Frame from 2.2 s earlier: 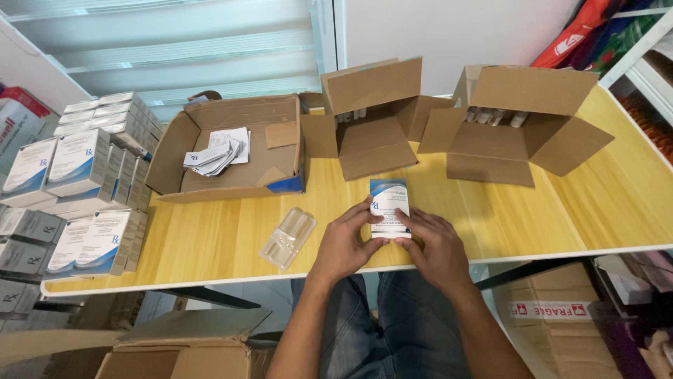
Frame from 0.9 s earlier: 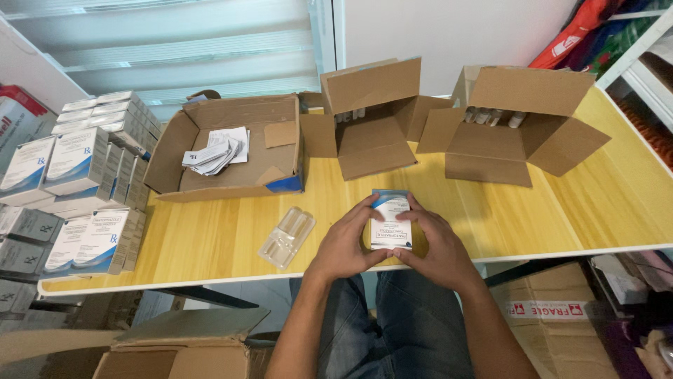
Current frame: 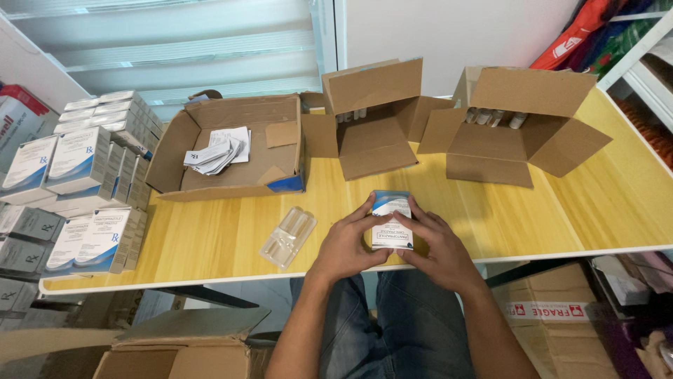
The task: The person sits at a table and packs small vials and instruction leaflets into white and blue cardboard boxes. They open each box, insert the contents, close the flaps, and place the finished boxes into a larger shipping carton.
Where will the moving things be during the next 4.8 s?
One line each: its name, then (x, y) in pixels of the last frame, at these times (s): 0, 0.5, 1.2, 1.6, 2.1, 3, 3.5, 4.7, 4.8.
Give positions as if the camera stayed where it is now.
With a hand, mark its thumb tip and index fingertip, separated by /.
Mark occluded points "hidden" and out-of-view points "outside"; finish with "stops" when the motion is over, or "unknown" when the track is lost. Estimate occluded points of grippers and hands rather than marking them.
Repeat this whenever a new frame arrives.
white and blue medicine box: (392, 220) (391, 219) (400, 203) (397, 217) (395, 216) (397, 205) stops
left hand: (386, 254)/(388, 219) (387, 251)/(387, 211) (389, 243)/(385, 210) (392, 242)/(375, 228) (392, 238)/(378, 211) stops
right hand: (398, 254)/(394, 214) (398, 250)/(395, 211) (408, 231)/(413, 206) (396, 245)/(410, 233) (394, 246)/(396, 218) (402, 240)/(402, 215) (402, 241)/(403, 215) (400, 240)/(407, 208) (400, 239)/(409, 207)

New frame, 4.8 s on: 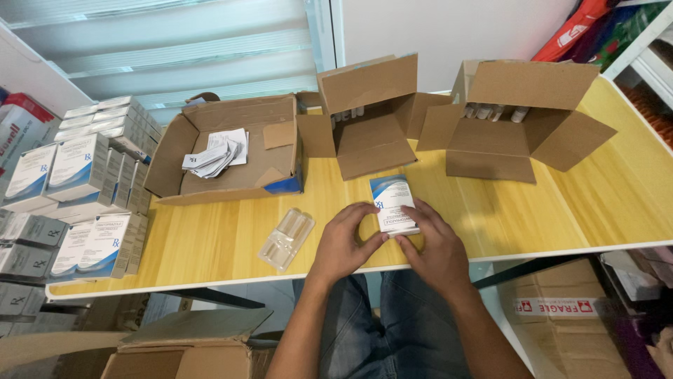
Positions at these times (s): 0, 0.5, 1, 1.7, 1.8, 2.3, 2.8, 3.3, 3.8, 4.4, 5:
white and blue medicine box: (394, 204) (392, 204) (391, 212) (381, 225) (379, 224) (372, 230) (367, 236) (289, 236) (189, 263) (151, 272) (151, 272)
clear plastic tray: (286, 239) (286, 239) (286, 239) (286, 239) (286, 239) (286, 239) (286, 239) (286, 239) (283, 240) (299, 224) (294, 229)
left hand: (386, 235)/(375, 211) (366, 221)/(367, 202) (387, 243)/(371, 197) (363, 220)/(362, 202) (369, 222)/(360, 202) (372, 234)/(361, 212) (379, 255)/(360, 216) (327, 248)/(287, 215) (228, 265)/(182, 253) (214, 182)/(208, 167) (226, 152)/(221, 141)
right hand: (397, 238)/(405, 206) (404, 234)/(412, 210) (414, 223)/(422, 198) (395, 233)/(412, 201) (389, 237)/(407, 198) (376, 255)/(391, 201) (376, 257)/(405, 193) (312, 273)/(333, 210) (274, 270)/(257, 238) (281, 256)/(274, 219) (287, 251)/(281, 220)

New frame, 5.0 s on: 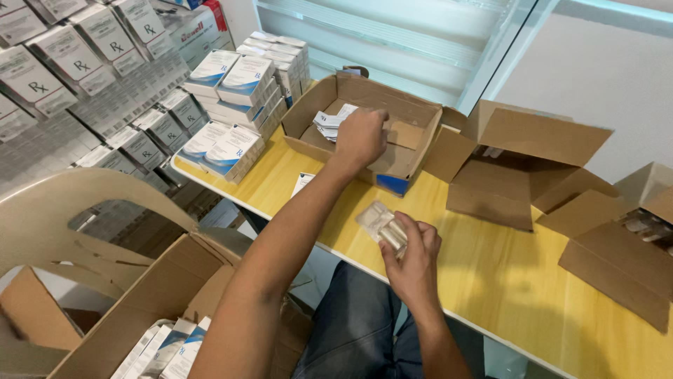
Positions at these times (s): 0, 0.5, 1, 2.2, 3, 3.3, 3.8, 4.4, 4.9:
white and blue medicine box: (304, 185) (304, 185) (311, 199) (234, 140) stops
white and blue medicine box: hidden hidden hidden (172, 344) (192, 354) (209, 307) (337, 283) (439, 286) (496, 277)
clear plastic tray: (383, 226) (398, 230) (392, 229) (386, 227) (377, 234) (376, 231) (436, 246) (532, 278) (532, 278)
left hand: (382, 132)/(384, 121) (335, 130)/(330, 119) (322, 227)/(291, 179) (216, 188)/(159, 157) (216, 369)/(181, 348) (238, 326)/(200, 302) (333, 277)/(362, 264) (418, 275)/(430, 258) (468, 311)/(453, 253)
right hand: (385, 245)/(397, 216) (388, 246)/(409, 213) (386, 241)/(400, 214) (384, 244)/(410, 209) (379, 251)/(403, 216) (379, 245)/(402, 215) (440, 262)/(468, 231) (444, 309)/(483, 279) (497, 293)/(543, 300)

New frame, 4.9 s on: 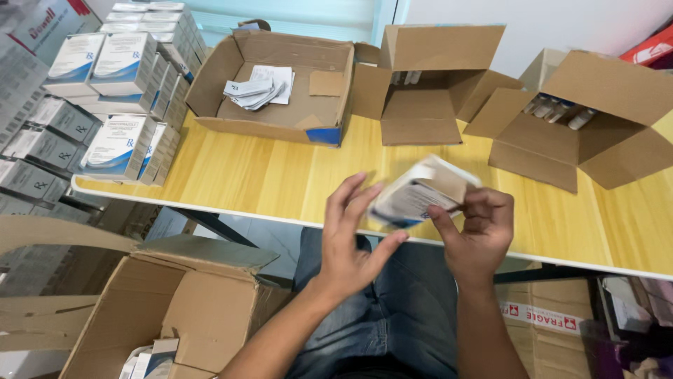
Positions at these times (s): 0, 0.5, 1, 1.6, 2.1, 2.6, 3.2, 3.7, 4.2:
white and blue medicine box: (423, 194) (416, 201) (407, 252) (406, 266) (399, 271) (392, 268) (394, 270) (402, 261) (349, 240)
left hand: (406, 235)/(376, 185) (388, 212)/(389, 205) (398, 229)/(394, 205) (398, 245)/(396, 230) (385, 236)/(386, 232) (377, 228)/(382, 226) (379, 229)/(382, 224) (409, 276)/(400, 254) (324, 192)/(316, 203)
right hand: (432, 207)/(470, 199) (430, 207)/(435, 194) (441, 235)/(448, 216) (441, 252)/(447, 237) (436, 248)/(435, 240) (429, 236)/(424, 230) (433, 240)/(425, 226) (434, 228)/(425, 226) (381, 308)/(384, 247)

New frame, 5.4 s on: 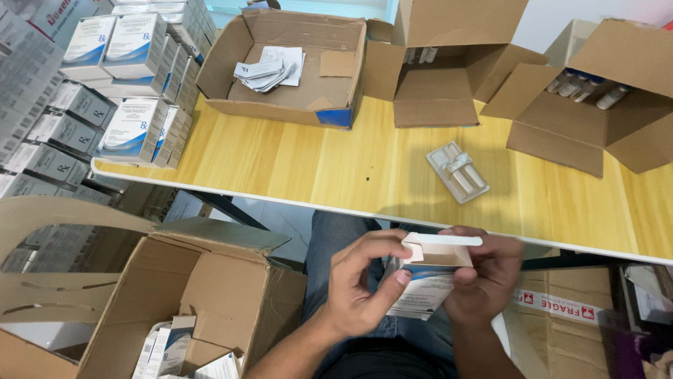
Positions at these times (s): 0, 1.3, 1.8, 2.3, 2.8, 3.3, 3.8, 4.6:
white and blue medicine box: (426, 276) (411, 281) (401, 288) (388, 294) (416, 224) (400, 198) (387, 194) (387, 199)
left hand: (404, 272)/(402, 252) (395, 258)/(398, 255) (394, 311)/(382, 297) (371, 375)/(363, 298) (381, 244)/(376, 211) (393, 219)/(372, 178) (381, 224)/(370, 168) (369, 225)/(377, 170)
right hand: (465, 277)/(476, 247) (458, 271)/(428, 268) (443, 291)/(418, 237) (394, 368)/(389, 290) (419, 285)/(473, 244) (426, 223)/(449, 196) (423, 215)/(424, 200) (393, 242)/(427, 186)

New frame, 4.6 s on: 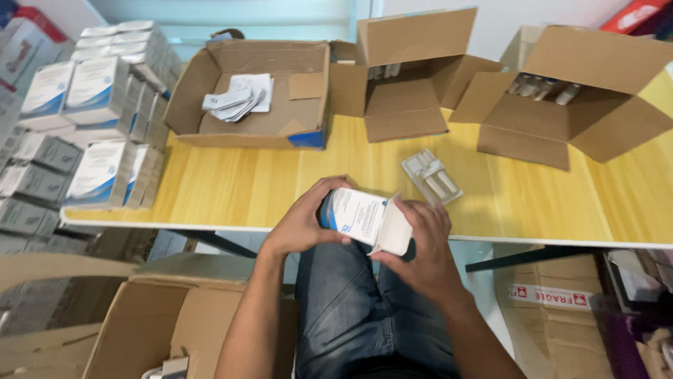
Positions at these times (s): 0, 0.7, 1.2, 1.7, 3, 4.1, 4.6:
white and blue medicine box: (361, 218) (361, 230) (358, 190) stops
clear plastic tray: (431, 178) (431, 178) (430, 178) (410, 215) (389, 246) (286, 187) (286, 187)
clear plastic tray: hidden hidden hidden hidden (396, 243) (409, 226) (396, 269)
left hand: (347, 245)/(349, 189) (343, 255)/(355, 201) (359, 215)/(334, 170) (407, 244)/(371, 179) (408, 271)/(381, 214) (387, 261)/(373, 210) (388, 258)/(378, 216)
right hand: (373, 259)/(398, 201) (373, 263)/(391, 203) (426, 209)/(443, 171) (456, 211)/(427, 208) (417, 253)/(414, 249) (409, 247)/(413, 247) (405, 271)/(417, 215)

